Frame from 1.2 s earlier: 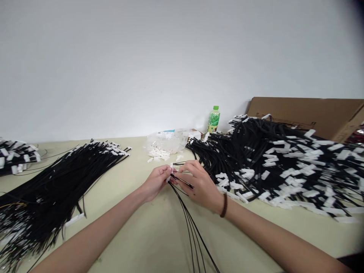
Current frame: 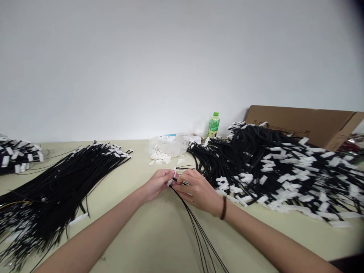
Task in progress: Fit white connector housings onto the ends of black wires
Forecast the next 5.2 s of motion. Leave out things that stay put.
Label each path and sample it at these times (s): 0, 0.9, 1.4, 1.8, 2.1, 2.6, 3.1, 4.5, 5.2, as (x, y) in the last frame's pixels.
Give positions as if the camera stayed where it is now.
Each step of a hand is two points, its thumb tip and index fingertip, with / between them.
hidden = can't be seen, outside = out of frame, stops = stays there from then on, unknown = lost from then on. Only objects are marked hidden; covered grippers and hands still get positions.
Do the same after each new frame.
right hand: (178, 190)/(174, 191) (177, 188)/(175, 190) (218, 145)/(213, 149) (211, 149)/(202, 154) (208, 153)/(202, 150) (190, 173)/(192, 179) (188, 177)/(189, 182) (186, 177)/(187, 181) (185, 177)/(184, 179)

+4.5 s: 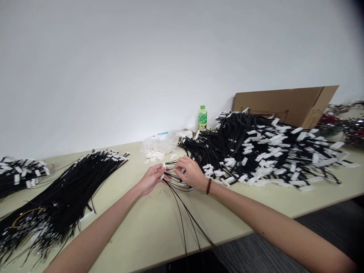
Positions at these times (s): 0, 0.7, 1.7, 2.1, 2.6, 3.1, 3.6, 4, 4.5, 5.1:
right hand: (174, 169)/(176, 173) (173, 170)/(173, 172) (184, 155)/(187, 155) (180, 161)/(173, 158) (168, 179)/(168, 180) (170, 178)/(167, 180) (171, 177)/(167, 181) (171, 179)/(169, 182) (171, 177)/(167, 180) (174, 165)/(171, 167)

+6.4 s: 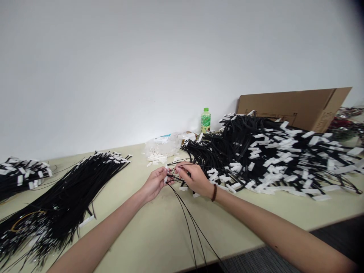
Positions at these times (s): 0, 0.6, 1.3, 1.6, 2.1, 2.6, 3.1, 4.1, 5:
right hand: (178, 168)/(174, 172) (177, 170)/(174, 173) (176, 172)/(173, 175) (176, 172)/(173, 177) (178, 170)/(173, 173) (177, 170)/(174, 174) (177, 171)/(174, 175) (176, 173)/(174, 179) (175, 175)/(172, 180)

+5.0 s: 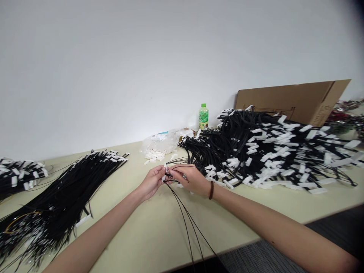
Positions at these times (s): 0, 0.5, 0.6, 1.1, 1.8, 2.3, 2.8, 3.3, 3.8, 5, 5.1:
black wire bunch with white connector housings: (166, 176) (166, 176) (166, 175) (166, 176) (166, 175) (166, 174) (164, 174) (161, 171) stops
left hand: (168, 168)/(171, 171) (168, 168)/(172, 169) (168, 168)/(171, 170) (169, 168)/(171, 170) (169, 168)/(170, 169) (168, 167)/(170, 169) (167, 166)/(169, 170) (162, 163)/(165, 167) stops
right hand: (172, 172)/(169, 178) (174, 166)/(172, 174) (175, 165)/(175, 174) (178, 161)/(178, 172) (180, 160)/(179, 170) (185, 155)/(179, 162) (180, 161)/(178, 176) (175, 170)/(168, 169) (193, 147)/(187, 153) (168, 177)/(166, 178) (169, 176)/(165, 177)

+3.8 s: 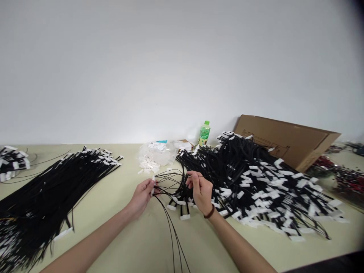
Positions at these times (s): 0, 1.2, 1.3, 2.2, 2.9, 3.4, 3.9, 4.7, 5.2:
left hand: (156, 180)/(159, 183) (157, 181)/(159, 183) (157, 180)/(159, 183) (157, 180)/(160, 183) (158, 181)/(160, 184) (159, 181)/(160, 186) (161, 184)/(163, 188) stops
right hand: (194, 175)/(185, 177) (163, 201)/(160, 200) (164, 199)/(160, 199) (206, 164)/(206, 157) (222, 160)/(221, 159) (223, 159)/(221, 157) (177, 183)/(174, 184) (168, 192)/(167, 195) (167, 193)/(166, 196)

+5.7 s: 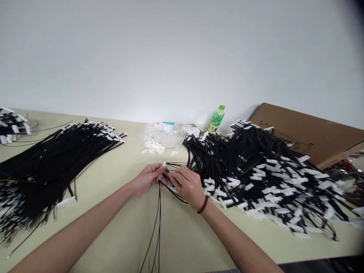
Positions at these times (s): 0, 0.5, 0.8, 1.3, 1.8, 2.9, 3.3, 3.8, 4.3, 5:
right hand: (171, 176)/(170, 178) (171, 176)/(170, 179) (171, 176)/(170, 179) (169, 175)/(167, 176) (164, 186)/(158, 186) (219, 150)/(216, 149) (185, 166)/(184, 171) (174, 173)/(174, 179) stops

